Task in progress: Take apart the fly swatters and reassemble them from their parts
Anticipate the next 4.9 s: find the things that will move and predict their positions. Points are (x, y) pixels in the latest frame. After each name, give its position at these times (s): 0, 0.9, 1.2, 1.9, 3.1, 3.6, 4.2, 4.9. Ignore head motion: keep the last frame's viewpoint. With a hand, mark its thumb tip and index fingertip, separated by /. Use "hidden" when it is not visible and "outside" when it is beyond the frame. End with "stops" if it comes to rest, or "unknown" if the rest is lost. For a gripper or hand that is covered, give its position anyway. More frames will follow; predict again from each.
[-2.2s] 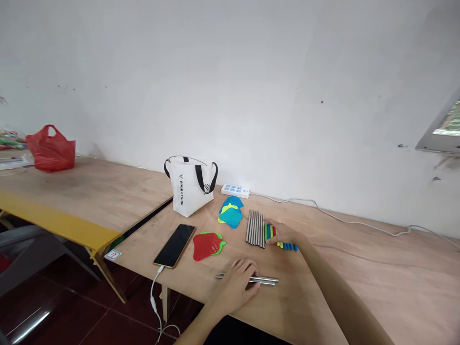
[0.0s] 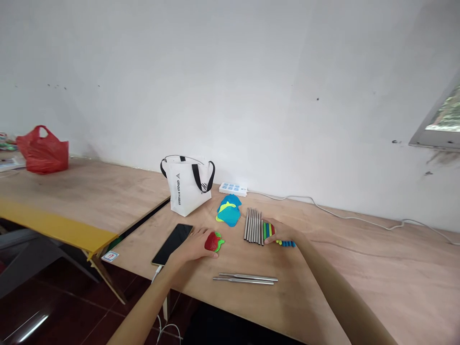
red fly swatter head: (210, 242) (213, 234) (216, 226) (220, 218) (228, 220) stops
green fly swatter head: (218, 244) (221, 235) (222, 223) (230, 213) (252, 211) (224, 246) (216, 251) (209, 258)
blue fly swatter head: (229, 216) (229, 216) (229, 216) hidden (244, 216) (209, 239) stops
metal rod: (245, 281) (240, 295) (253, 273) (257, 286) (257, 286) (257, 286) (258, 292) (260, 289)
metal rod: (248, 277) (240, 291) (253, 270) (257, 281) (257, 281) (257, 281) (258, 288) (261, 285)
left hand: (216, 257)/(216, 236) (223, 241)/(217, 225) (225, 221)/(211, 213) (223, 214)/(214, 208) (223, 215)/(222, 212) (219, 239)/(217, 229) (223, 258)/(220, 242) (247, 275)/(256, 263)
right hand: (265, 242)/(259, 219) (238, 303)/(241, 294) (249, 274)/(246, 273) (232, 213)/(233, 214) (256, 219)/(257, 212) (251, 288)/(249, 271) (260, 294)/(253, 289) (261, 289)/(254, 283)

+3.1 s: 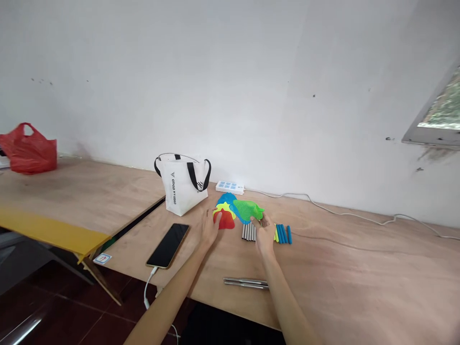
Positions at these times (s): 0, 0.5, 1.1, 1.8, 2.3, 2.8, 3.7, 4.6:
green fly swatter head: (249, 210) (221, 245) (212, 250) (205, 259) stops
blue fly swatter head: (241, 215) (205, 239) stops
green handle grip: (262, 230) (262, 230) (262, 230) (262, 230) (262, 230) (261, 228) (281, 272) (283, 266)
blue handle grip: (265, 230) (265, 230) (265, 230) (265, 230) (265, 230) (264, 227) (285, 271) (283, 262)
left hand: (219, 215)/(219, 211) (216, 239)/(214, 229) (220, 257)/(217, 241) (244, 274)/(253, 261) (263, 288)/(263, 282) (263, 290)/(264, 282) (263, 290)/(263, 283) (255, 275)/(254, 272)
right hand: (252, 218)/(253, 210) (248, 287)/(246, 270) (257, 293)/(250, 288) (258, 288)/(251, 281) (268, 244)/(263, 232) (262, 240)/(257, 221) (287, 288)/(275, 256) (291, 275)/(280, 262)

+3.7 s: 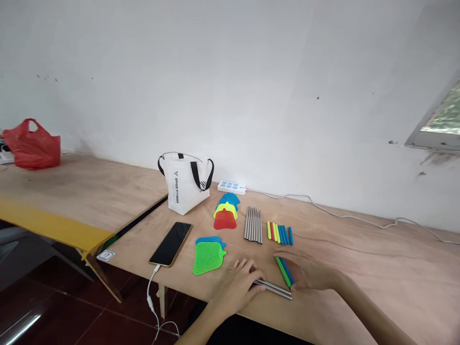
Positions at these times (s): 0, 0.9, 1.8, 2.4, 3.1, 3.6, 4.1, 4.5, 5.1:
metal rod: (264, 286) (255, 275) (253, 272) (255, 271) (251, 275) (255, 275) stops
metal rod: (264, 282) (257, 271) (255, 263) (255, 262) (256, 266) (258, 270) (259, 265) (260, 265) (255, 271)
green handle grip: (283, 272) (285, 267) (292, 272) (283, 272) (270, 277) (274, 277) (274, 277) (274, 277) (270, 279)
blue handle grip: (287, 271) (286, 263) (287, 260) (287, 257) (287, 257) (295, 267) (289, 267) (288, 268) (270, 274)
left hand: (266, 289)/(265, 283) (257, 275)/(257, 271) (253, 269)/(252, 270) (252, 267)/(251, 270) (257, 273)/(254, 270) (256, 269)/(249, 269) (253, 265)/(248, 267) (253, 264)/(248, 268) (257, 272)/(253, 273)
right hand: (289, 289)/(277, 256) (293, 275)/(282, 262) (294, 272)/(290, 270) (291, 274)/(283, 270) (281, 275)/(273, 269) (298, 268)/(296, 266) (294, 270)/(289, 268) (294, 270)/(288, 270) (279, 275)/(277, 281)

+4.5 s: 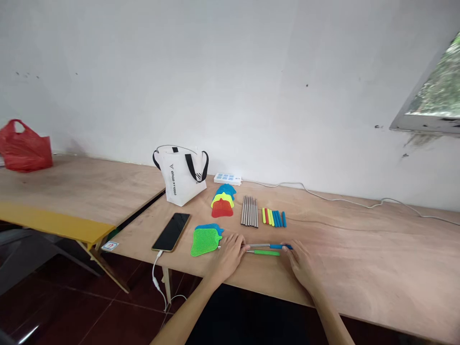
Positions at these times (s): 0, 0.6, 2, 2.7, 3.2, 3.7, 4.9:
green fly swatter head: (205, 241) (205, 241) (205, 241) (205, 241) (205, 241) (208, 240) (222, 223)
metal rod: (249, 251) (249, 254) (252, 247) (253, 247) (253, 248) (247, 248) (259, 234)
metal rod: (255, 245) (250, 251) (253, 242) (254, 242) (254, 242) (248, 238) (254, 255)
green handle grip: (267, 253) (264, 256) (271, 250) (271, 249) (271, 250) (271, 253) (285, 246)
blue handle grip: (280, 246) (264, 252) (268, 245) (268, 243) (268, 244) (270, 243) (273, 259)
left hand: (248, 245)/(244, 249) (252, 252)/(249, 253) (241, 250)/(250, 246) (245, 250)/(252, 245) (246, 250)/(253, 245) (211, 247)/(209, 228) (223, 217)/(222, 211)
right hand: (285, 248)/(281, 248) (272, 252)/(271, 258) (274, 252)/(271, 251) (274, 252)/(271, 249) (271, 253)/(270, 250) (269, 255)/(263, 249) (281, 247)/(277, 246)

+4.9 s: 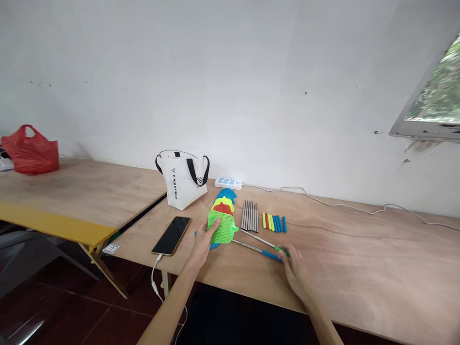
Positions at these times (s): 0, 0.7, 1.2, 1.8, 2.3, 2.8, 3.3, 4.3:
green fly swatter head: (221, 227) (224, 231) (234, 240) (250, 249) (250, 235) (242, 238) (227, 233) (232, 237)
metal rod: (259, 239) (258, 244) (267, 239) (275, 237) (258, 242) (260, 243) (260, 247) (260, 249)
green handle grip: (285, 251) hidden hidden hidden hidden hidden (302, 266) (304, 267)
left hand: (223, 221)/(222, 215) (229, 226)/(226, 223) (234, 234)/(229, 232) (247, 244)/(241, 234) (248, 232)/(246, 225) (239, 232)/(235, 226) (225, 226)/(225, 226) (232, 228)/(233, 227)
right hand: (281, 252)/(277, 252) (276, 255)/(271, 248) (283, 253)/(277, 247) (287, 250)/(283, 247) (261, 262)/(263, 253) (269, 255)/(270, 252) (269, 254)/(266, 248) (270, 255)/(266, 250)

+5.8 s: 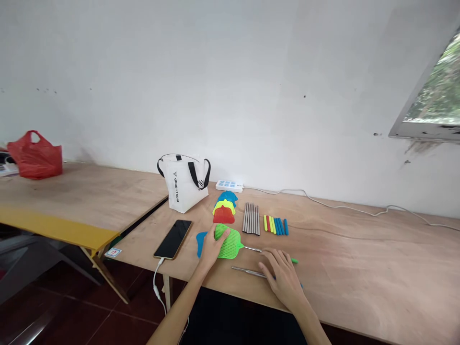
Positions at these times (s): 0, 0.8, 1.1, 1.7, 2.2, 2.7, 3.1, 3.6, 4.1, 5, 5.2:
green fly swatter head: (228, 242) (221, 256) (221, 256) (221, 256) (221, 256) (221, 256) (221, 256) hidden hidden (221, 260) (223, 259)
blue fly swatter head: (202, 242) (205, 245) (198, 222) (228, 237) (235, 242) (235, 245) (241, 248) (232, 259) (228, 255) (226, 243) (226, 242)
metal rod: (250, 272) (243, 275) (242, 272) (255, 256) (261, 253) (261, 256) (263, 261) (257, 268) (256, 263) (253, 249) (252, 248)
green handle grip: (291, 260) (285, 258) (285, 258) (285, 258) (285, 258) (285, 258) (285, 258) (285, 258) (285, 258) (280, 257) (281, 257)
blue handle grip: hidden (283, 283) (283, 281) (301, 278) (305, 281) (306, 281) (307, 281) (304, 282) (300, 275) (280, 252) (279, 251)
left hand: (229, 230)/(226, 230) (208, 242)/(200, 235) (202, 222)/(198, 222) (228, 224)/(227, 227) (235, 228)/(234, 235) (237, 231)/(231, 241) (246, 241)/(238, 250) (242, 239)/(239, 243) (236, 235)/(232, 238) (220, 235)/(224, 231) (216, 235)/(223, 232)
right hand: (262, 265)/(258, 257) (253, 277)/(253, 270) (255, 275)/(252, 270) (269, 263)/(260, 250) (269, 262)/(262, 253) (267, 264)/(260, 255) (268, 264)/(259, 259) (261, 269)/(255, 265) (260, 265)/(255, 259) (292, 254)/(286, 248) (293, 253)/(290, 252)

